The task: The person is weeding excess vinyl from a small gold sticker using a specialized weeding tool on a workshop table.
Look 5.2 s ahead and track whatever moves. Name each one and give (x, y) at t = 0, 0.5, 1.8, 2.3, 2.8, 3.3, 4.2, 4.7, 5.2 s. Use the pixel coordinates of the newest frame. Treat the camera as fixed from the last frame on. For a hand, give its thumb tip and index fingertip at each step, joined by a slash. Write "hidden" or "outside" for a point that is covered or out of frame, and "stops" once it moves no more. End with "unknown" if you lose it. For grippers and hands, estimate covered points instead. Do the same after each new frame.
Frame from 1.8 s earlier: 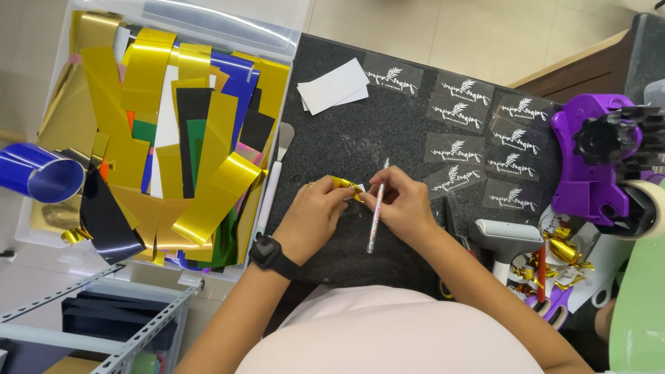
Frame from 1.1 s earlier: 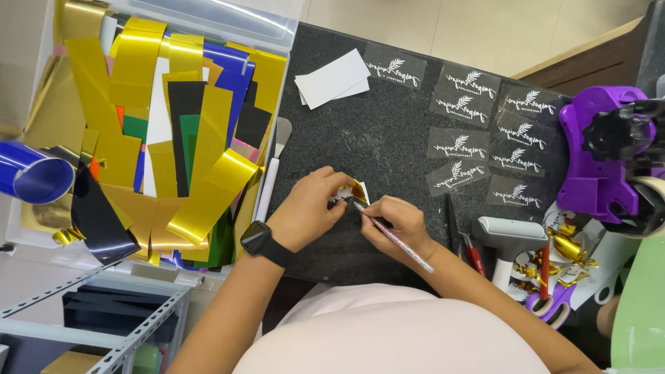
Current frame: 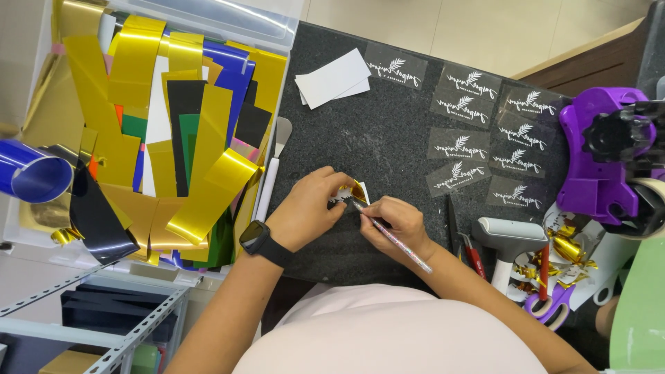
patterned weeding pen: (393, 238) (392, 238) (390, 228) (421, 193) (440, 137) (443, 132) (405, 216) (394, 221) (403, 206)
small gold vinyl sticker on clear backing: (354, 193) (354, 193) (349, 188) (338, 176) (365, 174) (369, 171) (349, 182) (340, 188) (344, 185)
left hand: (341, 204)/(351, 185) (341, 204)/(351, 186) (342, 205)/(351, 192) (334, 192)/(333, 187) (343, 166)/(349, 163) (342, 163)/(351, 159) (328, 190)/(338, 188) (367, 240)/(363, 205) (373, 245)/(361, 205)
right hand: (359, 213)/(363, 216) (359, 214)/(362, 216) (363, 201)/(361, 203) (371, 185)/(371, 179) (385, 164)/(385, 151) (389, 159)/(389, 148) (375, 197)/(378, 199) (365, 200)/(368, 201) (375, 187)/(379, 187)

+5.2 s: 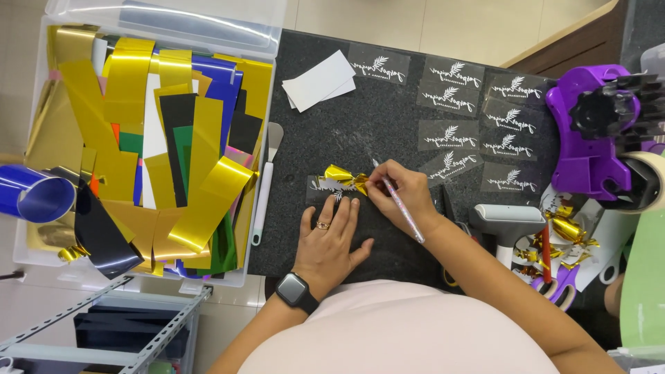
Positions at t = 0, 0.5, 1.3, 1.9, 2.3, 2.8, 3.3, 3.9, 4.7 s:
patterned weeding pen: (398, 201) (401, 192) (384, 190) (391, 191) (400, 214) (398, 215) (386, 223) (392, 227) (389, 207)
small gold vinyl sticker on clear backing: (339, 184) (341, 180) (340, 176) (343, 177) (343, 180) (341, 185) (346, 179) (353, 183) (352, 183)
left hand: (372, 241)/(357, 202) (372, 242)/(355, 206) (379, 246)/(361, 214) (376, 247)/(362, 206) (370, 244)/(361, 208) (360, 238)/(358, 214) stops
right hand: (369, 184)/(373, 183) (369, 178)/(373, 176) (357, 176)/(357, 172) (364, 181)/(363, 176) (366, 204)/(368, 196) (363, 196)/(369, 199) (356, 196)/(359, 205) (360, 201)/(364, 210) (356, 180)/(362, 186)

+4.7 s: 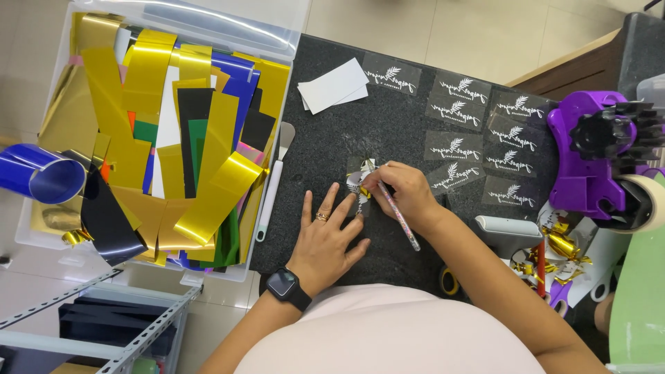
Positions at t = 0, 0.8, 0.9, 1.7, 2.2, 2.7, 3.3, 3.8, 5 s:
patterned weeding pen: (395, 210) (402, 226) (403, 229) (394, 219) (398, 219) (400, 224) (400, 222) (402, 222) (402, 217)
left hand: (368, 240)/(361, 220) (370, 243)/(367, 214) (367, 246)/(367, 215) (368, 245)/(366, 214) (367, 246)/(366, 213) (365, 247)/(366, 213) (370, 248)/(365, 208) (370, 244)/(366, 205) (368, 254)/(364, 207)
right hand: (365, 182)/(370, 188) (369, 204)/(373, 206) (370, 207)/(375, 208) (367, 195)/(370, 196) (373, 196)/(377, 196) (378, 200)/(381, 202) (375, 199)/(380, 200) (377, 199)/(381, 200) (379, 192)/(383, 195)

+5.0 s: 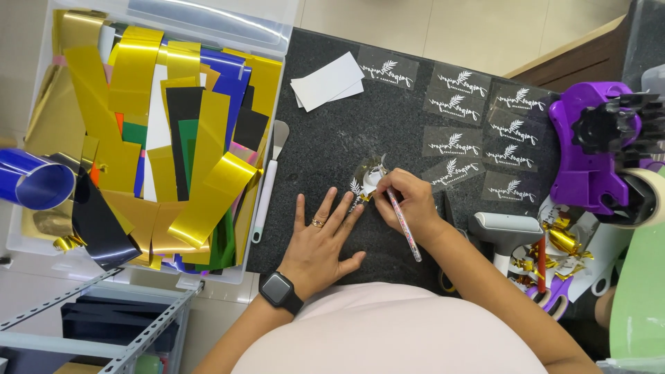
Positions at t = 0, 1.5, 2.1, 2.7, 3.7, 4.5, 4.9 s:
left hand: (366, 254)/(361, 207) (371, 250)/(362, 203) (375, 252)/(364, 202) (373, 243)/(365, 200) (373, 247)/(362, 204) (360, 201)/(363, 186) (358, 201)/(364, 170)

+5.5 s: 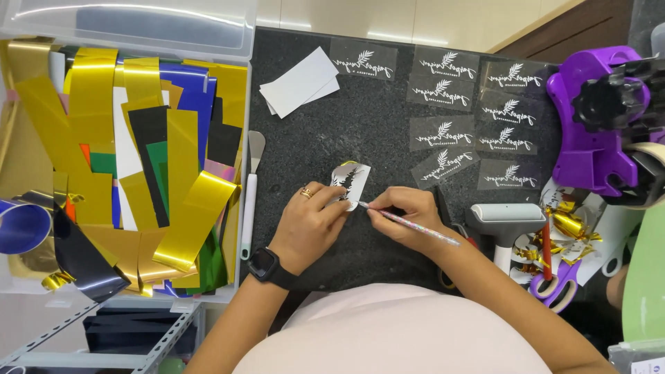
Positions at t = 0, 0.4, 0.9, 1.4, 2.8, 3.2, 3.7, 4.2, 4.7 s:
patterned weeding pen: (408, 223) (407, 223) (406, 214) (406, 205) (396, 240) (395, 241) (396, 241) (410, 235) (411, 219)
left hand: (346, 208)/(351, 203) (348, 206)/(351, 198) (348, 201)/(348, 199) (345, 201)/(344, 203) (347, 196)/(347, 192) (346, 192)/(347, 191) (348, 193)/(346, 193) (343, 203)/(345, 200) (341, 208)/(343, 204)

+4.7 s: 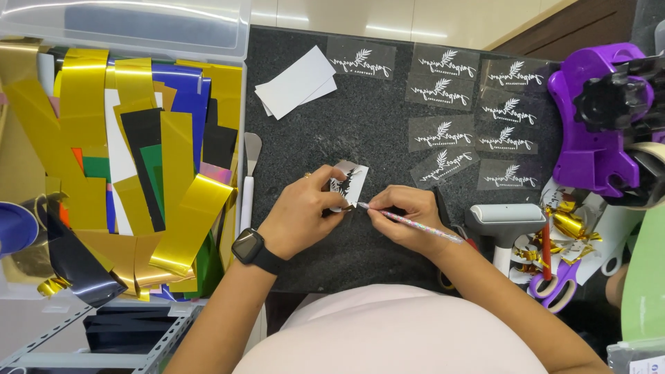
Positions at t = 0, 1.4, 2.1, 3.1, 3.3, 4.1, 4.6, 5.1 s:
patterned weeding pen: (410, 222) (410, 235) (400, 234) (401, 233) (403, 233) (413, 223) (407, 222) (414, 218)
left hand: (340, 211)/(342, 208) (345, 198)/(347, 194) (346, 196)/(346, 193) (346, 201)/(345, 193) (346, 200)/(345, 188) (341, 212)/(345, 206) (340, 214)/(344, 207) (344, 203)/(347, 198)

